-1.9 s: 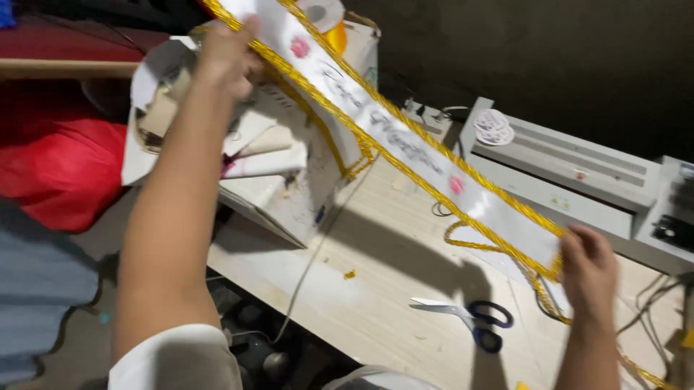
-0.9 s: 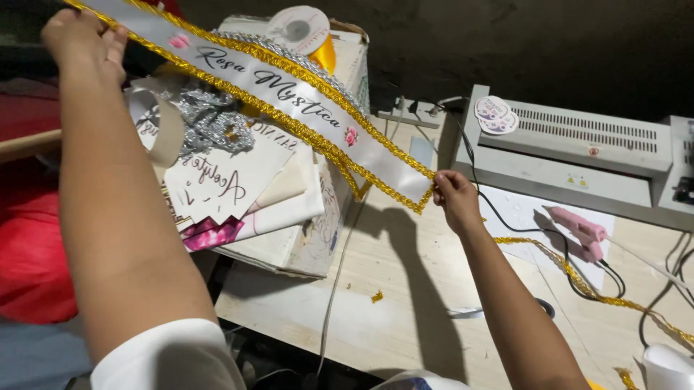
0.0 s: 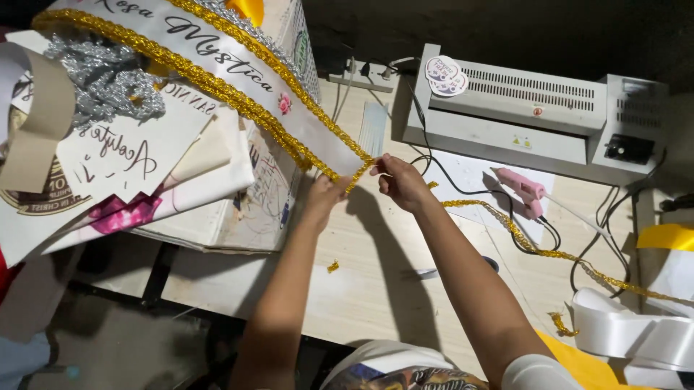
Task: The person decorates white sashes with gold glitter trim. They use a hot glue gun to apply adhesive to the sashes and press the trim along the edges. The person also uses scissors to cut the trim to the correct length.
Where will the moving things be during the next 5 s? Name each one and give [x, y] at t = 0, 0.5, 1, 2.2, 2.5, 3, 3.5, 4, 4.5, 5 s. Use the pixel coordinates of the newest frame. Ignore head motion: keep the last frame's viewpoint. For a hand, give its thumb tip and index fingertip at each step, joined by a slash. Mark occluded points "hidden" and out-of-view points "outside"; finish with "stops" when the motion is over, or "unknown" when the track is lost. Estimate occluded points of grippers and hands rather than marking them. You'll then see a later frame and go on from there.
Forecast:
white Rosa Mystica sash with gold border: [184, 38] [182, 42] [204, 50] [343, 158] stops
white Reyna De La Paz sash: [613, 327] [613, 327] [613, 327] [637, 389] outside outside [546, 321] [515, 281] [489, 270] [488, 271]
blue-handled scissors: [439, 272] [439, 272] [439, 272] [439, 272] [439, 272] [439, 272] [439, 272] [439, 272] [439, 272] [461, 296]
left hand: [348, 178]/[349, 182] [350, 185]/[349, 179] [349, 192]/[348, 186] [558, 350]/[554, 346] [641, 380]/[647, 365] [645, 358]/[638, 345] [395, 243]/[392, 242] [361, 214]/[359, 215] [349, 211]/[346, 204] [366, 225]/[361, 211]
right hand: [385, 157]/[377, 165] [389, 153]/[389, 172] [336, 120]/[334, 125] outside/[661, 377] outside/[679, 389] outside [549, 303]/[546, 297] [586, 278]/[584, 271] [606, 289]/[609, 288] [470, 311]/[468, 290]

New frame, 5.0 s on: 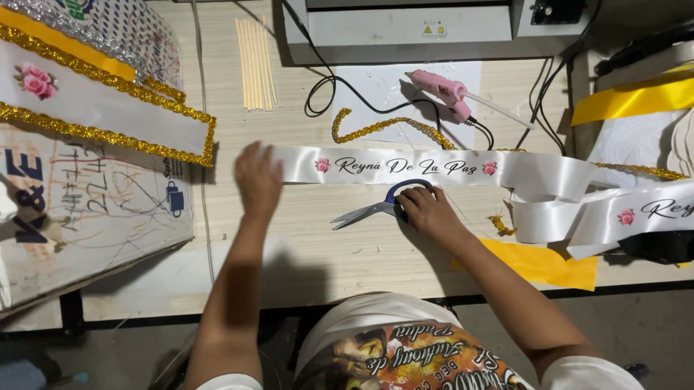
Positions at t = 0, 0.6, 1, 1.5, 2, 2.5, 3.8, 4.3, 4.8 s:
white Reyna De La Paz sash: [406, 167] [406, 167] [406, 167] [412, 178] [411, 180] [407, 176] [424, 154] [415, 153] [414, 138]
blue-handled scissors: [384, 206] [427, 215] [446, 223] [453, 225] stops
long gold glitter trim: [432, 131] [432, 131] [432, 131] [432, 131] [432, 131] [432, 131] [446, 136] [458, 196] [507, 231]
left hand: [280, 162]/[269, 149] [312, 183]/[306, 160] [314, 188]/[305, 169] [352, 198]/[352, 184] [353, 158]/[348, 146] [396, 191]/[398, 175] [395, 163]/[398, 154] [381, 161]/[386, 153] [397, 174]/[399, 144]
right hand: [407, 215]/[399, 195] [455, 238]/[442, 216] [461, 230]/[458, 214] [350, 156]/[346, 142] [455, 158]/[459, 152] [432, 197]/[436, 192] [456, 177]/[462, 163] [481, 212]/[481, 207] [487, 201]/[500, 203]

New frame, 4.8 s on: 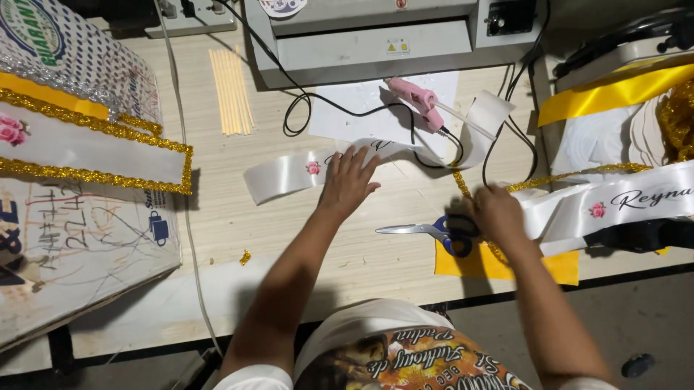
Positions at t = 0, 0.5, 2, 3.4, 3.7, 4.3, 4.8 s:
white Reyna De La Paz sash: [390, 149] [375, 166] [385, 175] [389, 171] [385, 166] [377, 176] [377, 176]
pink hot glue gun: [418, 100] [418, 100] [418, 100] [410, 87] [432, 57] [313, 165] [273, 180]
long gold glitter trim: [488, 233] [498, 247] [461, 219] stops
left hand: [377, 185]/[376, 156] [320, 204]/[315, 191] [327, 205]/[325, 197] [258, 199]/[252, 193] [248, 195]/[242, 187] [244, 194]/[229, 183] [241, 196]/[224, 186]
right hand: [467, 205]/[479, 206] [476, 220]/[474, 214] [507, 170]/[510, 163] [431, 99]/[437, 91] [444, 79]/[445, 69] [342, 168]/[345, 166] [308, 180]/[312, 173]

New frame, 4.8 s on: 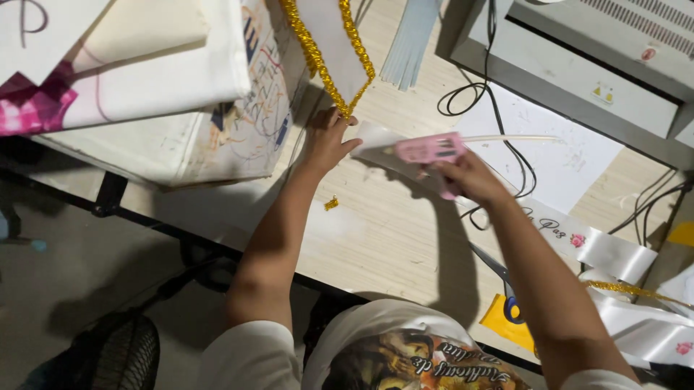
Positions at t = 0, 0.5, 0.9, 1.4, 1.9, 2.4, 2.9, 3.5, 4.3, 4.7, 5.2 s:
pink hot glue gun: [432, 149] [399, 143] [386, 141] [382, 139] [388, 141] [401, 147] [416, 153] [429, 160] [592, 160] [588, 163] [592, 157]
long gold glitter trim: [620, 288] [620, 288] [620, 288] [620, 288] [620, 288] [620, 288] [620, 288] [620, 288] [620, 288] [620, 288] [669, 289]
left hand: [360, 142]/[354, 123] [356, 141]/[346, 122] [356, 139]/[344, 125] [355, 137]/[343, 126] [358, 139]/[345, 123] [358, 138]/[346, 122] [358, 137]/[344, 123] [356, 136]/[343, 122] [353, 134]/[342, 124] [356, 122]/[347, 120] [455, 203]/[453, 189]
right hand: [438, 166]/[437, 160] [400, 158]/[402, 152] [387, 154]/[389, 149] [384, 151]/[386, 149] [391, 154]/[394, 152] [404, 159]/[406, 159] [419, 165]/[421, 165] [435, 172]/[436, 175] [574, 174]/[575, 171] [577, 182]/[589, 176] [546, 269]/[555, 261]

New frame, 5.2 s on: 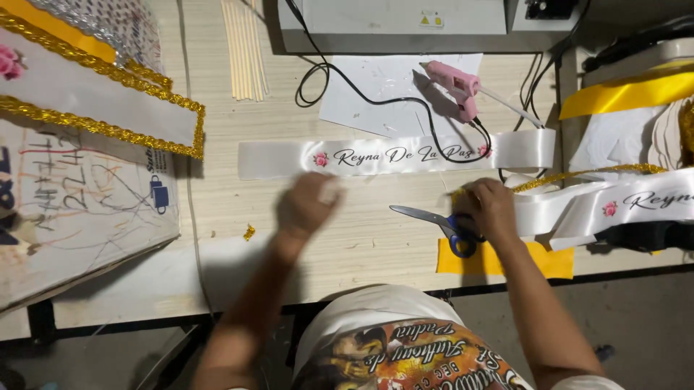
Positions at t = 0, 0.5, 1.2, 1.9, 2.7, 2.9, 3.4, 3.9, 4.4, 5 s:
long gold glitter trim: [518, 188] [354, 241] [333, 207] [319, 236] [300, 244] [301, 236] [306, 237] [291, 214] [288, 221] [186, 270]
left hand: [338, 188]/[329, 177] [314, 213]/[319, 209] [233, 195]/[236, 191] [191, 202]/[191, 196] [209, 207]/[214, 208] [208, 210]/[215, 210] [195, 215]/[201, 214] [212, 222]/[215, 218] [204, 226]/[208, 223] [201, 246]/[199, 241]
right hand: [465, 200]/[468, 189] [328, 214]/[326, 200] [317, 187]/[322, 188] [292, 234]/[296, 224] [333, 207]/[339, 223] [336, 214]/[336, 225] [401, 185]/[399, 196] [282, 193]/[272, 189] [278, 190]/[285, 201] [307, 206]/[305, 207]

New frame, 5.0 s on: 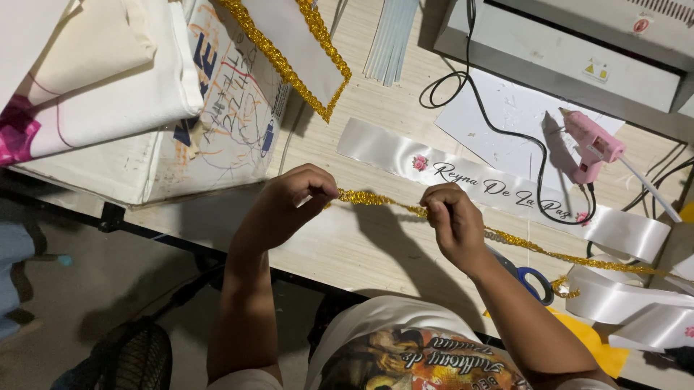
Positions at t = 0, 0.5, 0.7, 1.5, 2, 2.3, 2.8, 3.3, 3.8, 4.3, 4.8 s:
long gold glitter trim: [488, 232] [481, 228] [479, 234] [478, 209] stops
left hand: [330, 199]/[332, 193] [339, 203]/[344, 200] [347, 223]/[355, 211] [336, 158]/[334, 154] [336, 154]/[331, 146] [329, 152]/[324, 147] [367, 187]/[364, 164] stops
right hand: [434, 202]/[431, 203] [405, 195]/[382, 202] [376, 216]/[361, 228] [409, 180]/[416, 181] [406, 179]/[414, 182] [406, 178]/[415, 181] [404, 178]/[413, 180] [405, 177]/[415, 178] [411, 180]/[410, 169] [379, 200]/[380, 179] [387, 199]/[387, 177]

